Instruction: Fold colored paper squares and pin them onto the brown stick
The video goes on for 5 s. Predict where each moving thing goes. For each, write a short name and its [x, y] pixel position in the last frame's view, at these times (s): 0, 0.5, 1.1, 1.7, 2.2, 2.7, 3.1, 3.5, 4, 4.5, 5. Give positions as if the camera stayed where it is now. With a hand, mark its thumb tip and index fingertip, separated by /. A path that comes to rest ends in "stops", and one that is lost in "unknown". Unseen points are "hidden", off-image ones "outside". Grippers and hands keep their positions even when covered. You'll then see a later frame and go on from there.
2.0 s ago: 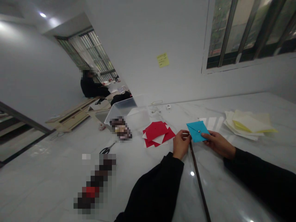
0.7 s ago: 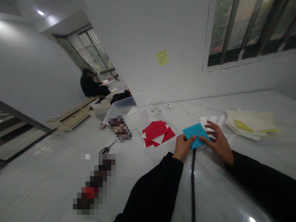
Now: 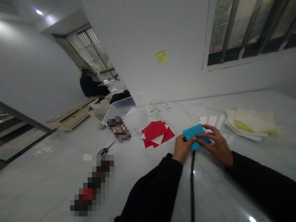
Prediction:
left hand: [197, 137]/[196, 134] [198, 138]/[196, 134] [199, 139]/[195, 134] [197, 139]/[194, 134] [189, 133]/[189, 132] [192, 135]/[190, 132] [193, 136]/[190, 132] [198, 142]/[191, 131] [190, 136]/[186, 129] [193, 140]/[185, 127] [190, 141]/[183, 128]
right hand: [200, 140]/[197, 136] [200, 139]/[197, 136] [200, 141]/[197, 138] [200, 141]/[199, 141] [208, 126]/[208, 126] [201, 127]/[199, 128] [202, 137]/[198, 133] [201, 136]/[199, 134] [196, 142]/[206, 121] [201, 138]/[206, 121] [204, 132]/[208, 125]

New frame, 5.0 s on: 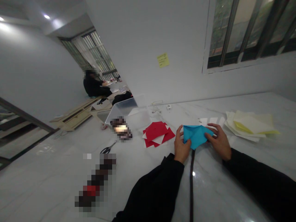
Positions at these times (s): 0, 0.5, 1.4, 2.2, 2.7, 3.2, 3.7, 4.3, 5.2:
blue paper square: [196, 136] [191, 134] [194, 133] [193, 130] [194, 129] [193, 130] [193, 130] [193, 133] [149, 124]
left hand: [190, 141]/[184, 128] [183, 135]/[181, 129] [182, 133]/[179, 133] [184, 133]/[180, 125] [183, 132]/[180, 125] [184, 133]/[182, 126] [183, 133]/[181, 126] [182, 132]/[177, 123] [162, 132]/[163, 124]
right hand: [204, 133]/[207, 126] [203, 138]/[197, 131] [203, 134]/[201, 127] [205, 131]/[202, 126] [206, 131]/[203, 126] [205, 132]/[202, 127] [206, 131]/[204, 127] [206, 131]/[203, 126] [204, 132]/[201, 131]

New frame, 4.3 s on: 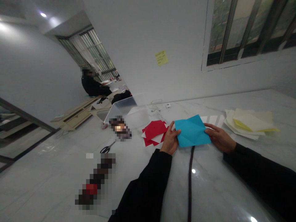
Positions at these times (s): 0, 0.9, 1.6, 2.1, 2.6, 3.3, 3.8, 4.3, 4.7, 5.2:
blue paper square: [192, 131] [147, 123] [150, 129] stops
left hand: [181, 130]/[175, 121] [160, 131]/[161, 123] [167, 137]/[157, 129] [171, 135]/[165, 125] [189, 135]/[184, 144] stops
right hand: [205, 130]/[202, 125] [203, 130]/[199, 130] [201, 132]/[198, 132] [200, 133]/[197, 133] [202, 137]/[199, 136] [235, 125]/[236, 120] [239, 125]/[238, 126] [242, 125]/[241, 127] [242, 126]/[245, 126] [244, 121]/[249, 123]

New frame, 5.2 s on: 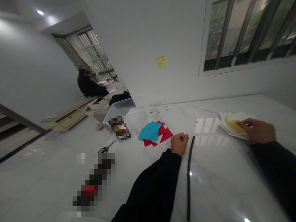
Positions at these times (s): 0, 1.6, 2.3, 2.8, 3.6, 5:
cream paper square: [244, 118] [245, 114] [194, 132] [193, 133] [196, 141] [197, 141]
left hand: [187, 135]/[182, 143] [190, 135]/[187, 142] [187, 134]/[186, 131] [181, 128]/[186, 127] [195, 138]/[192, 134] [197, 140]/[195, 138]
right hand: [237, 122]/[242, 125] [241, 117]/[243, 115] [201, 134]/[204, 128] [202, 134]/[202, 132] [199, 142]/[197, 143] [199, 141]/[196, 140]

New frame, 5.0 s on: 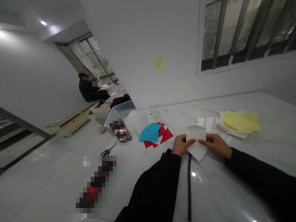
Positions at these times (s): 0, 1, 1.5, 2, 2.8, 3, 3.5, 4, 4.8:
cream paper square: [196, 141] [197, 141] [199, 142] [205, 131] [199, 135] [199, 133] [200, 131] [200, 131] [198, 139]
left hand: [197, 140]/[195, 137] [196, 139]/[194, 140] [195, 137]/[195, 140] [204, 147]/[202, 138] [196, 140]/[188, 127] [196, 138]/[188, 128] [198, 139]/[194, 136] stops
right hand: [199, 141]/[196, 140] [200, 140]/[200, 143] [200, 140]/[199, 141] [204, 132]/[204, 136] [201, 136]/[204, 143] [201, 139]/[200, 140] [200, 139]/[201, 144] [199, 140]/[202, 145] [200, 140]/[200, 143]

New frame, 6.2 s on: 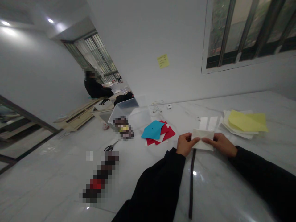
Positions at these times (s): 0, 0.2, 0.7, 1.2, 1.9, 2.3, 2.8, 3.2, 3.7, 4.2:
cream paper square: [203, 139] [201, 137] [201, 138] [201, 138] [198, 137] [193, 132] [193, 134] [193, 135] [195, 136] [199, 140]
small metal pin: hidden hidden hidden hidden hidden hidden [199, 118] [202, 123] [205, 132] [203, 132]
left hand: [201, 138]/[199, 138] [199, 136]/[196, 136] [199, 137]/[197, 136] [201, 138]/[198, 136] [199, 137]/[197, 136] [192, 132]/[192, 132] [192, 133]/[192, 132] [192, 134]/[192, 134] [193, 135]/[193, 135] [199, 139]/[198, 137]
right hand: [203, 139]/[201, 140] [204, 138]/[203, 142] [203, 138]/[203, 142] [203, 138]/[201, 140] [202, 137]/[199, 139] [206, 125]/[205, 122] [200, 119]/[200, 120] [203, 123]/[204, 125] [207, 132]/[205, 134] [203, 132]/[202, 138]

